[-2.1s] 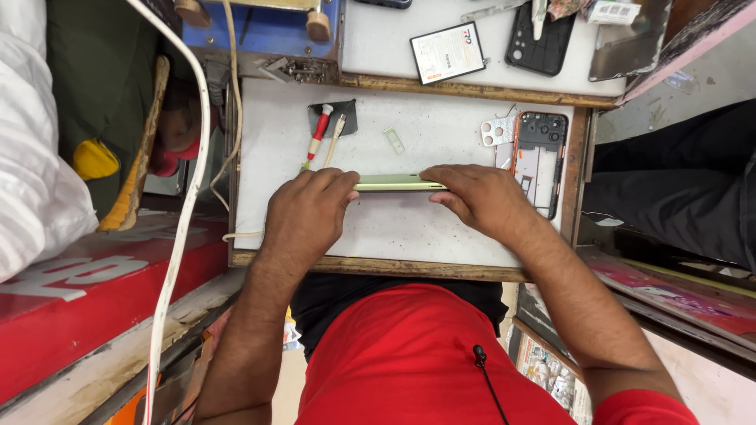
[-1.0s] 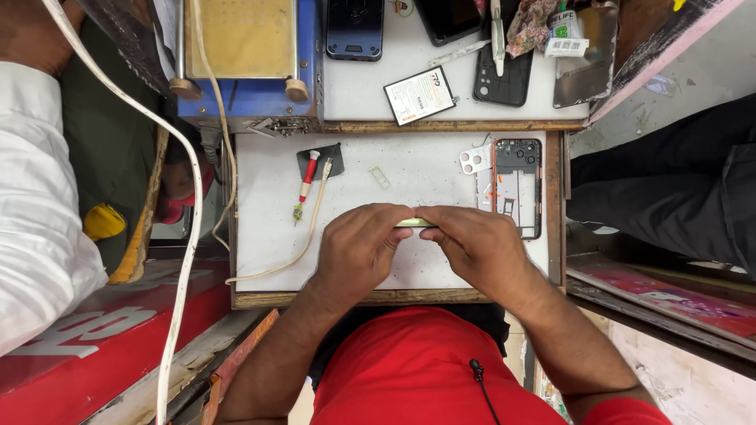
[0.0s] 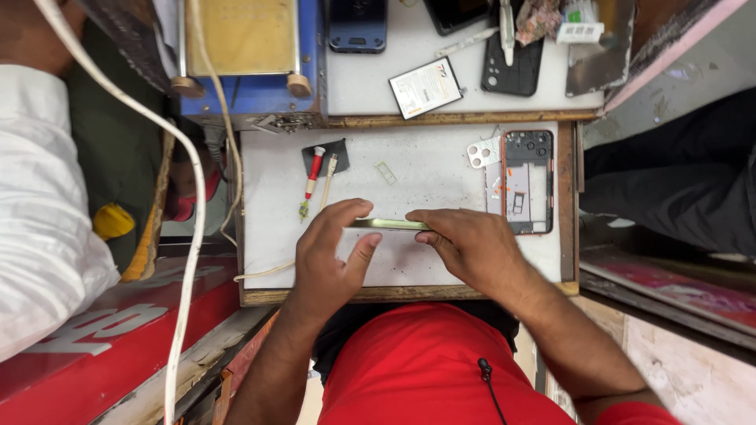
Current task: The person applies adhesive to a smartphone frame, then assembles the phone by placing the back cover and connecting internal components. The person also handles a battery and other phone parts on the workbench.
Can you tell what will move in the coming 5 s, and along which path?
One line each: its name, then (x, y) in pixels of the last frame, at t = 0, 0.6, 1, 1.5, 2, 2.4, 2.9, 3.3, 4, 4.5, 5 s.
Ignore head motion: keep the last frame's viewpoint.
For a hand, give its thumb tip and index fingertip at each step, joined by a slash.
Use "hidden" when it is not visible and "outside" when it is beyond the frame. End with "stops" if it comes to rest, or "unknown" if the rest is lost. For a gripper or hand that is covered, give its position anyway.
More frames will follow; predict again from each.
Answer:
light green smartphone: (399, 224) (396, 225) (431, 224) (428, 218) (425, 225) (411, 225) (413, 223) (414, 214) (453, 215) (442, 212) (440, 215)
light green SIM tray: (386, 174) (386, 174) (386, 174) (386, 174) (386, 174) (386, 174) (386, 174) (386, 174) (406, 172) (422, 170) (414, 166)
left hand: (380, 232)/(369, 207) (383, 228)/(381, 216) (407, 232)/(418, 212) (408, 228)/(404, 208) (423, 230)/(422, 213) (394, 239)/(389, 212) (382, 227)/(381, 215) (393, 221)/(389, 211) (391, 172)/(375, 151) (430, 172)/(420, 156) (423, 168)/(415, 150)
right hand: (415, 238)/(409, 214) (404, 233)/(399, 212) (437, 231)/(430, 213) (456, 221)/(451, 197) (429, 232)/(429, 213) (427, 236)/(420, 215) (442, 226)/(439, 207) (476, 201)/(466, 197) (473, 190)/(455, 175) (460, 189)/(446, 172) (457, 193)/(445, 175)

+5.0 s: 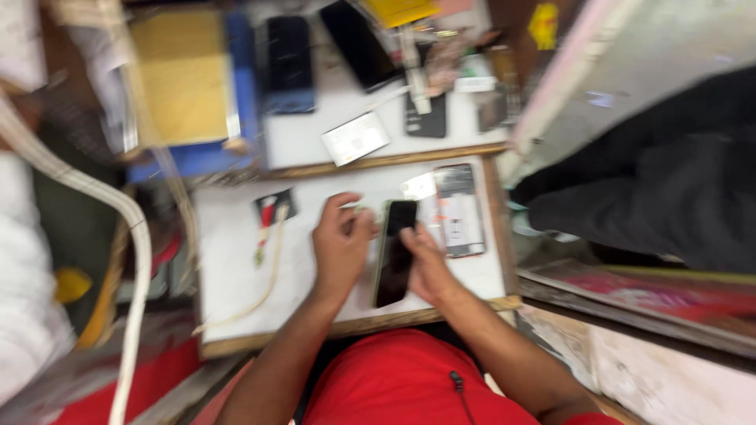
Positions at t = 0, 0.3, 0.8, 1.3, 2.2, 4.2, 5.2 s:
light green smartphone: (395, 253) (396, 254) (400, 247) (401, 249) (437, 251) hidden hidden
light green SIM tray: (359, 213) (367, 212) (384, 211) hidden hidden hidden hidden
left hand: (367, 213)/(358, 198) (372, 213)/(359, 208) (383, 223)/(380, 212) (391, 247)/(384, 211) (401, 277)/(409, 256) unknown
right hand: (405, 230)/(394, 216) (408, 232)/(396, 216) (412, 230)/(401, 211) (412, 232)/(401, 214) (492, 231)/(469, 185) (409, 286)/(399, 281) (412, 288)/(403, 284)

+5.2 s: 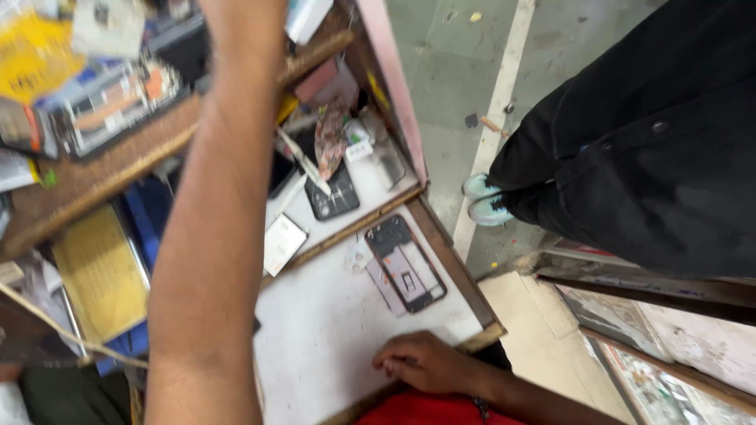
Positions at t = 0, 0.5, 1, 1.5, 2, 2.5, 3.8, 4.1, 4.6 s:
orange-edged phone frame: (405, 263) (405, 263) (406, 267) (405, 262) (399, 272) (371, 300) (315, 311) (329, 300) (344, 307)
white camera cover plate: (357, 259) (357, 259) (357, 259) (357, 259) (364, 276) hidden (307, 335) stops
pale lilac back panel: (396, 281) (396, 281) (396, 281) (396, 281) (393, 295) (365, 318) (363, 310) stops
white phone battery: (282, 243) (282, 243) (283, 247) (277, 260) (255, 256) stops
right hand: (387, 365)/(377, 364) (410, 351)/(397, 352) (402, 317)/(403, 267) (403, 311)/(395, 262) (406, 310)/(391, 265) (386, 335)/(357, 300) (368, 306)/(351, 290) (381, 292)/(366, 275) (382, 298)/(339, 306)

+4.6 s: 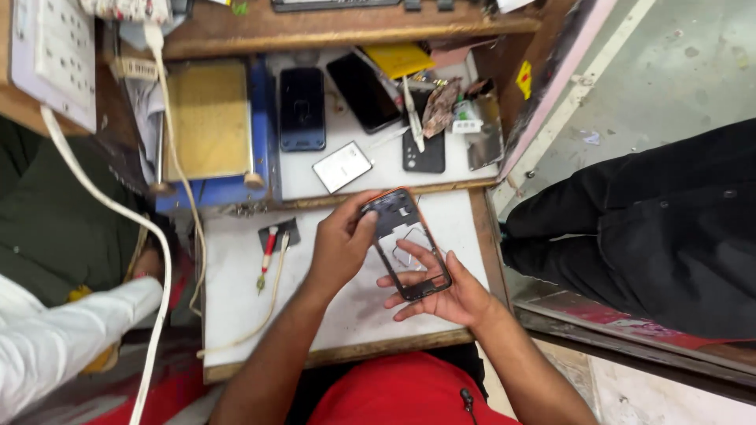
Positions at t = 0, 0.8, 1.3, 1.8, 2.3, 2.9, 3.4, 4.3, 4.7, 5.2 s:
orange-edged phone frame: (406, 244) (492, 235) (486, 241) (485, 248) (481, 247) (487, 235) (468, 229) (464, 231) (459, 234) (451, 239)
red precision screwdriver: (266, 257) (266, 257) (266, 257) (287, 243) (314, 241) stops
cream charging cable: (262, 325) (273, 281) (235, 252) (235, 269) stops
pink patterned rag: (439, 107) (439, 107) (439, 107) (439, 107) (439, 107) (411, 98) (402, 259) (423, 271) (424, 273) (437, 288)
left hand: (374, 215)/(378, 195) (288, 294)/(270, 289) (238, 264)/(230, 261) (289, 257)/(276, 253) (399, 199)/(391, 187) (395, 89)/(399, 81) (393, 255)/(391, 241) (417, 296)/(426, 282) (411, 293)/(422, 280) (422, 306)/(432, 296)
right hand: (453, 248)/(400, 242) (457, 274)/(466, 211) (452, 280)/(458, 217) (454, 284)/(459, 218) (456, 284)/(458, 219) (487, 278)/(463, 213) (461, 275)/(436, 212) (456, 272)/(437, 213) (480, 268)/(436, 218) (476, 283)/(429, 225)

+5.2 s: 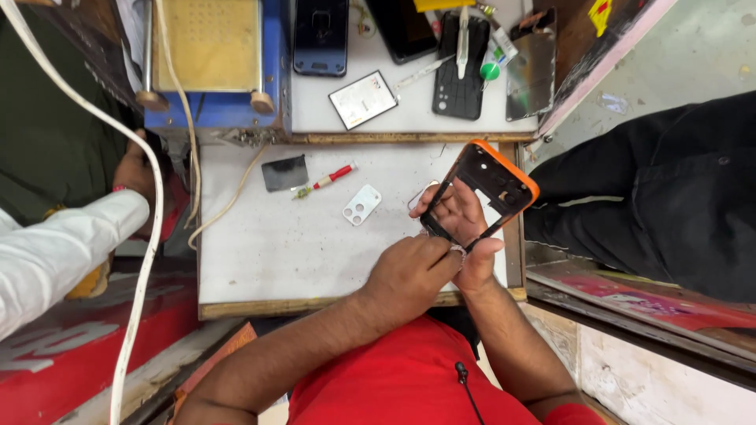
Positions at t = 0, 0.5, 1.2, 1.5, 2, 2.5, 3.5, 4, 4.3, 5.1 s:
orange-edged phone frame: (478, 198) (490, 203) (474, 191) (452, 217) stops
white camera cover plate: (361, 204) (361, 204) (361, 204) (361, 204) (361, 204) (361, 204) (378, 204) (437, 215) (433, 221) (433, 221)
red precision screwdriver: (325, 181) (325, 181) (325, 181) (325, 181) (327, 187) (376, 164) (462, 91) stops
pink patterned rag: (455, 249) (445, 246) (342, 208) (282, 219) hidden hidden (504, 78) stops
black phone back cover: (461, 68) (461, 68) (461, 68) (461, 68) (461, 68) (461, 68) (461, 68) (461, 68) (474, 84) (486, 63)
left hand: (439, 267)/(452, 257) (426, 252)/(436, 242) (341, 212)/(340, 203) (277, 223)/(270, 209) (309, 204)/(300, 186) (365, 180)/(355, 172) (388, 190)/(378, 164) (434, 227)/(436, 198) (464, 130)/(460, 112) (475, 73)/(497, 49)
right hand: (506, 248)/(458, 180) (513, 245)/(464, 179) (500, 192)/(459, 175) (460, 227)/(451, 203) (459, 233)/(476, 198) (475, 247)/(471, 214) (517, 243)/(501, 245) (508, 241)/(498, 236) (505, 241)/(498, 234) (506, 247)/(499, 240)

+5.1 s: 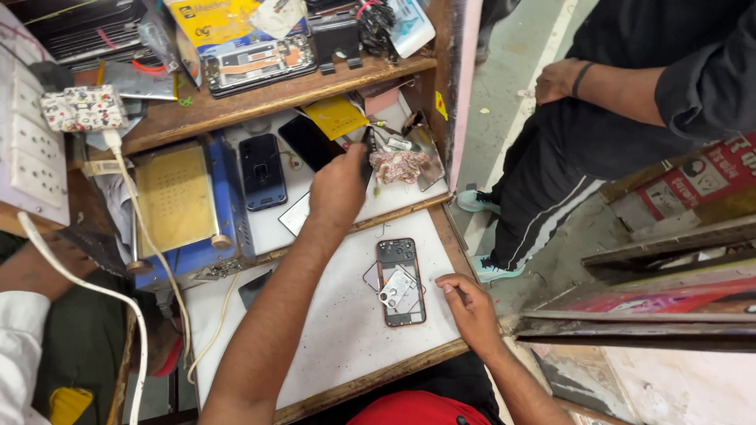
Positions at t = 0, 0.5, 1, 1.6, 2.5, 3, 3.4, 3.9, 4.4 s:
orange-edged phone frame: (400, 282) (400, 282) (400, 282) (384, 287) (372, 280) (339, 293) (281, 312) (267, 318) (259, 316)
pale lilac back panel: (395, 284) (395, 284) (395, 284) (376, 291) (364, 277) (335, 286) (280, 307) (262, 312) (253, 315)
black phone back cover: (365, 159) (360, 77) hidden hidden hidden hidden hidden hidden hidden
left hand: (355, 169)/(361, 149) (298, 73)/(312, 71) unknown
right hand: (446, 287)/(439, 283) (451, 278)/(440, 285) (436, 293)/(433, 283) (405, 304)/(398, 279) (431, 307)/(424, 296) (431, 307)/(423, 300) (428, 307)/(419, 301) (466, 280)/(460, 296) (448, 282)/(443, 271)

